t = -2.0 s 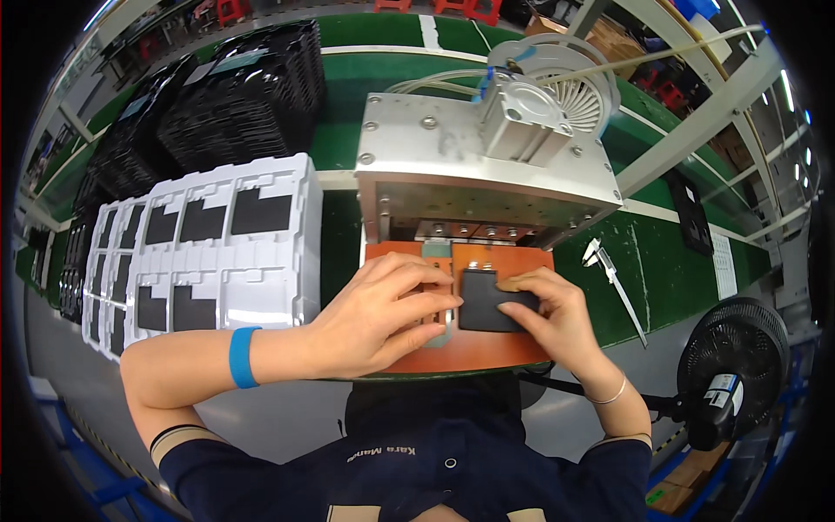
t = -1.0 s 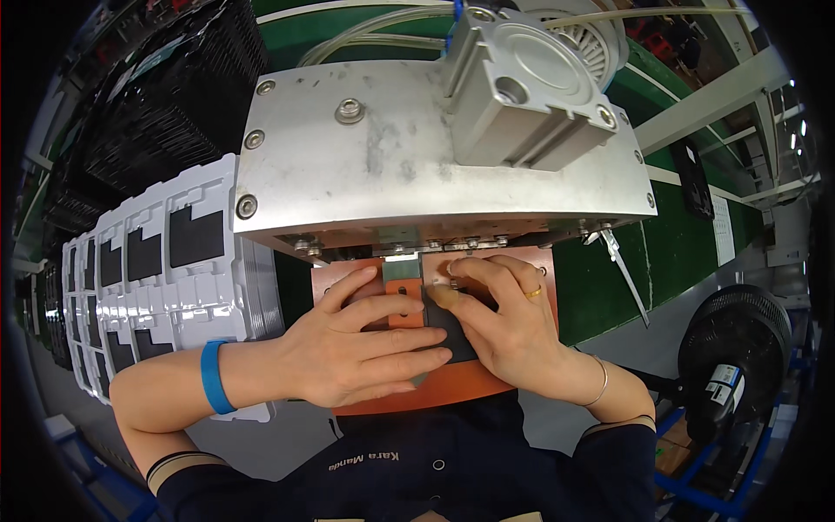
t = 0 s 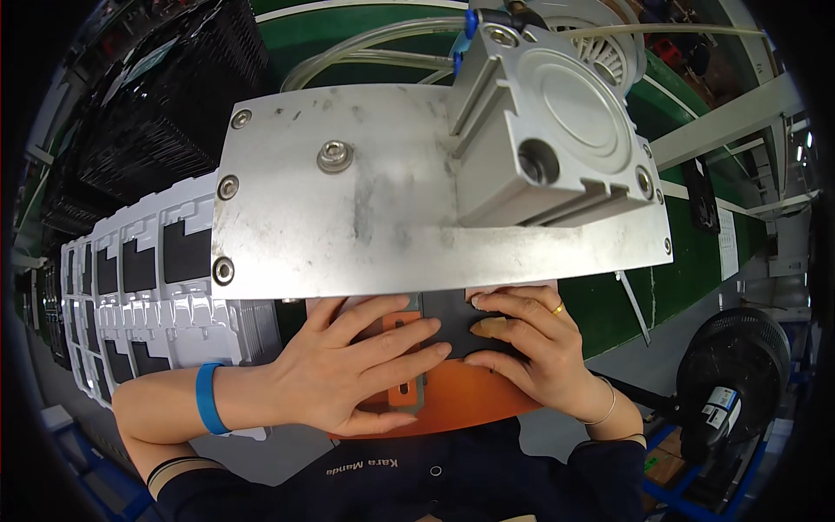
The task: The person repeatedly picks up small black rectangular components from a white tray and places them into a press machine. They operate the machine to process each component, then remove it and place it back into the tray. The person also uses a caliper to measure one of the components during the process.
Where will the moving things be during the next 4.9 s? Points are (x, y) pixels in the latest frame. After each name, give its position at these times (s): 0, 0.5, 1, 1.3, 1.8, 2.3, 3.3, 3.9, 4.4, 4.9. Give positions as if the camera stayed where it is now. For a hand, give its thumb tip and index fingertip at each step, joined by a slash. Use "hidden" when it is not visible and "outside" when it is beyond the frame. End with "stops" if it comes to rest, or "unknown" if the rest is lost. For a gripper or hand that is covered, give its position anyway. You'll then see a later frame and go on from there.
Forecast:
black L-shaped battery cell: (454, 322) (463, 358) hidden hidden hidden (453, 331) (213, 311) (228, 320) (228, 320) (235, 316)
left hand: (408, 416)/(432, 352) (406, 419)/(433, 359) (398, 429)/(432, 374) (409, 421)/(441, 360) (408, 419)/(446, 357) (405, 408)/(429, 359) (169, 367)/(168, 340) (112, 315)/(113, 327) (94, 308)/(98, 315) (84, 300)/(92, 307)
right hand: (472, 361)/(481, 329) (472, 368)/(483, 337) (472, 378)/(477, 342) (473, 370)/(479, 336) (474, 372)/(480, 336) (471, 362)/(485, 340) (498, 351)/(511, 320) (484, 353)/(494, 344) (481, 357)/(490, 347) (485, 350)/(495, 337)

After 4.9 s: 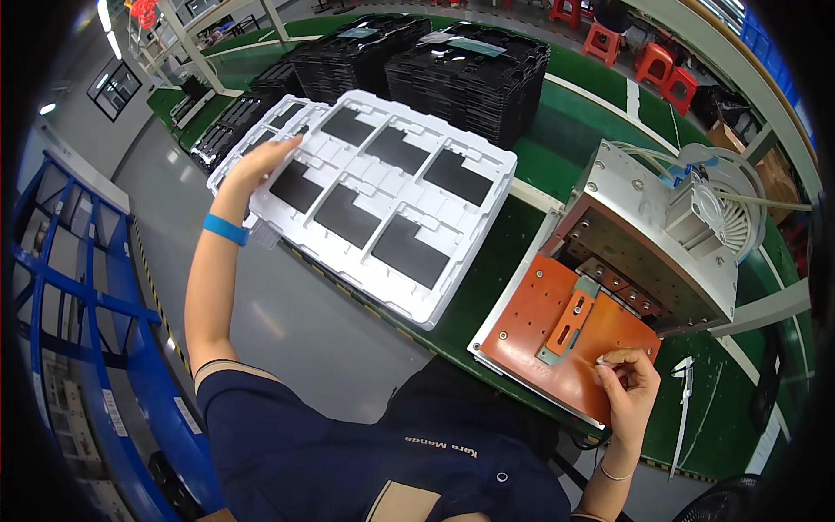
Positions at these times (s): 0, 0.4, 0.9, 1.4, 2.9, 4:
black L-shaped battery cell: (410, 252) (411, 251) (307, 136) (305, 123) stops
white plastic six-slot tray: (376, 185) (371, 176) (251, 153) (261, 152) (269, 146) (269, 146)
black L-shaped battery cell: hidden hidden (453, 181) (453, 181) (446, 174) (583, 349)
black L-shaped battery cell: hidden hidden (353, 145) (353, 145) (362, 142) (417, 188)
left hand: (302, 137)/(289, 150) (297, 123)/(306, 128) (198, 187)/(210, 184) (231, 193)/(220, 199) (377, 112)/(364, 119) (533, 365)/(554, 352)
right hand: (596, 368)/(607, 363) (600, 366)/(610, 361) (599, 366)/(609, 362) (603, 367)/(613, 362) (457, 189)/(470, 169) (594, 347)/(597, 325)

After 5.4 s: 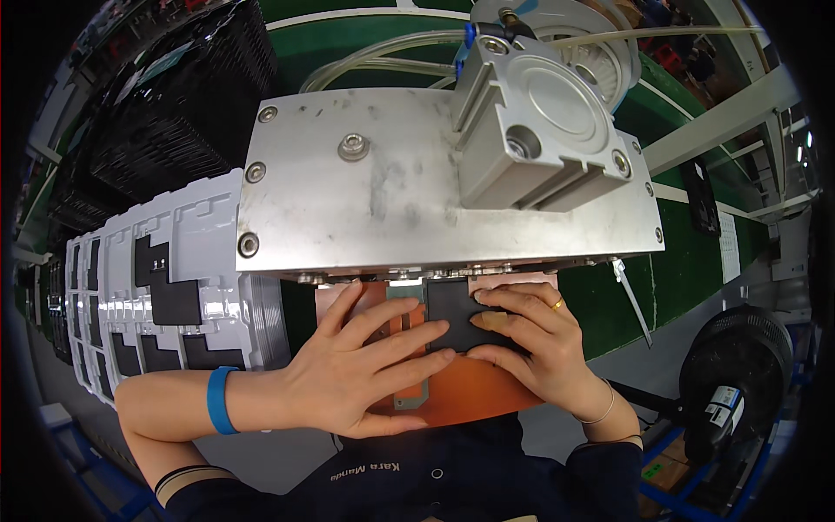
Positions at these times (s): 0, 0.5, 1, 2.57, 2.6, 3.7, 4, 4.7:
black L-shaped battery cell: (457, 316) (456, 318) (458, 316) (135, 255) (135, 257) (117, 269) stops
black L-shaped battery cell: (174, 298) (174, 298) (174, 298) (173, 281) (172, 282) (458, 345) (453, 345) (456, 327)
left hand: (423, 426)/(438, 358) (421, 426)/(435, 362) (414, 401)/(432, 350) (125, 251)/(112, 241) (130, 257)/(117, 242) (419, 413)/(443, 370) (422, 419)/(436, 374) (413, 408)/(434, 363)
right hand: (473, 355)/(481, 320) (474, 356)/(483, 325) (469, 343)/(478, 317) (198, 302)/(194, 269) (199, 301)/(192, 271) (471, 328)/(461, 311) (468, 326)/(450, 300) (478, 364)/(481, 330)

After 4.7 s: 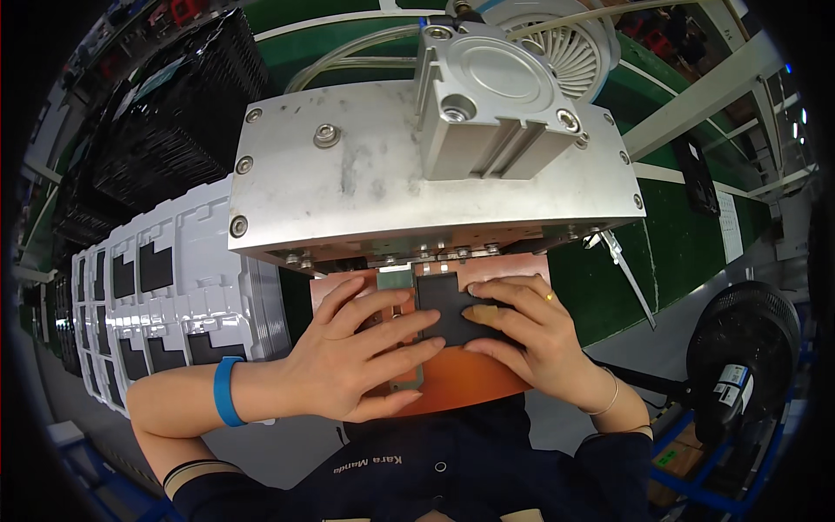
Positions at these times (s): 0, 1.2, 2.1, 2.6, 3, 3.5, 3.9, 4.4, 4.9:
black L-shaped battery cell: (450, 312) (451, 302) (470, 358) (182, 290) (201, 250) (216, 245) stops
black L-shaped battery cell: (155, 268) (155, 268) (155, 268) (155, 268) (155, 268) (155, 268) (155, 268) (144, 268) (391, 338)
black L-shaped battery cell: (164, 355) (164, 355) (164, 355) (164, 355) (164, 355) (164, 355) (164, 355) (184, 375) (222, 300)
left hand: (411, 395)/(431, 349) (416, 388)/(435, 334) (445, 372)/(435, 369) (174, 281)/(168, 305) (178, 248)/(176, 238) (189, 339)/(181, 339) (197, 334)/(183, 343) (190, 335)/(177, 344) (236, 239)/(223, 250)
right hand: (475, 349)/(475, 314) (475, 332)/(478, 306) (494, 357)/(509, 331) (521, 273)/(524, 242) (480, 309)/(476, 293) (214, 225)/(208, 215) (194, 243)/(189, 224) (160, 261)/(154, 230) (428, 337)/(416, 301)

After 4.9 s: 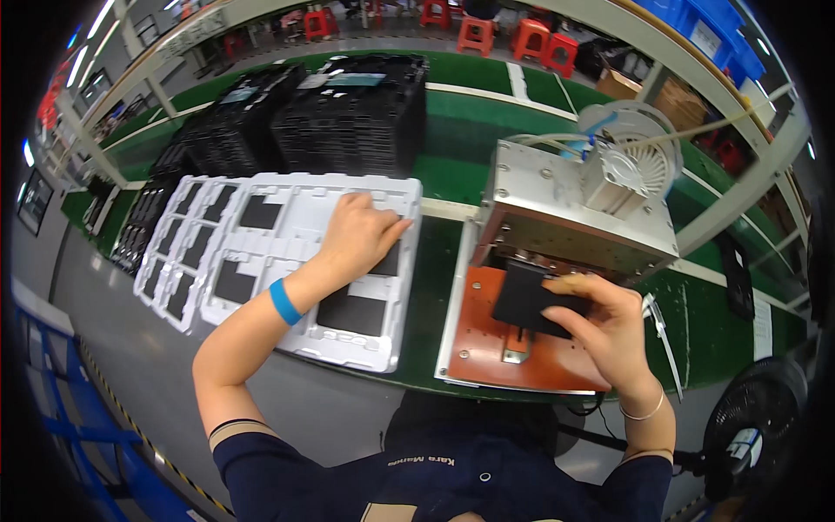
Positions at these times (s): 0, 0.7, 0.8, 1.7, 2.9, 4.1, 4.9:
black L-shaped battery cell: (535, 301) (548, 336) (548, 337) (549, 337) (551, 334) (475, 295) (319, 221)
black L-shaped battery cell: (385, 258) (375, 246) (375, 246) (375, 246) (375, 246) (375, 246) (402, 270)
left hand: (405, 224)/(389, 227) (508, 374)/(519, 354) (506, 379)/(520, 358) (504, 377)/(519, 354) (508, 382)/(531, 345) (457, 298)/(459, 271) (328, 242)/(324, 211)
right hand: (552, 311)/(553, 284) (558, 333)/(553, 311) (559, 334)/(553, 310) (557, 374)/(569, 338) (556, 356)/(565, 330) (504, 328)/(517, 292) (431, 304)/(426, 261)

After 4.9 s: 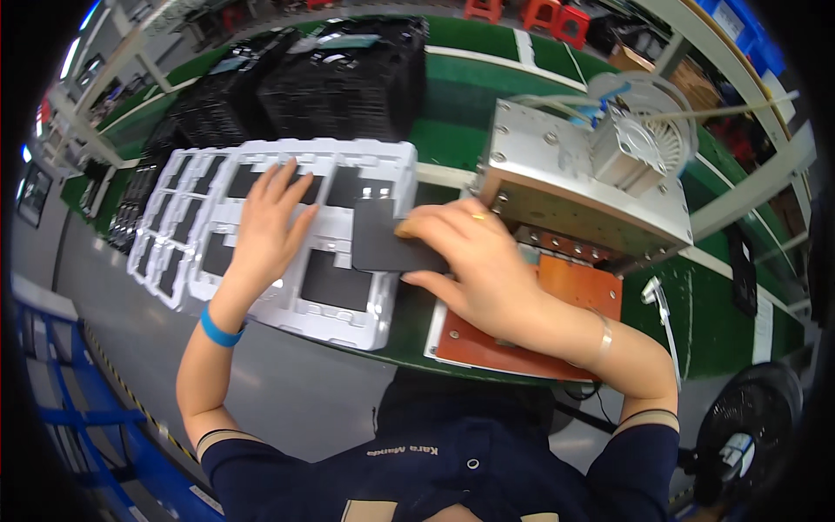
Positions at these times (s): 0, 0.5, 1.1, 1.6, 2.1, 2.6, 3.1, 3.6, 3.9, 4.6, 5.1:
black L-shaped battery cell: (389, 243) (562, 310) (567, 320) (553, 312) (551, 311) (554, 303) (556, 293) (556, 312) (555, 302) (555, 318) (274, 257)
left hand: (315, 212)/(311, 179) (506, 354)/(530, 328) (497, 364)/(529, 344) (497, 363)/(526, 342) (498, 370)/(523, 344) (499, 369)/(524, 338) (503, 378)/(528, 333) (499, 382)/(527, 337) (499, 376)/(528, 335) (524, 337)/(533, 297) (253, 246)/(247, 238)
right hand: (422, 279)/(416, 233) (560, 338)/(567, 304) (555, 362)/(570, 325) (556, 319)/(554, 292) (558, 315)/(549, 285) (554, 350)/(567, 315) (556, 334)/(567, 307) (554, 338)/(566, 316) (555, 335)/(567, 317) (558, 346)/(581, 322) (369, 301)/(374, 266)

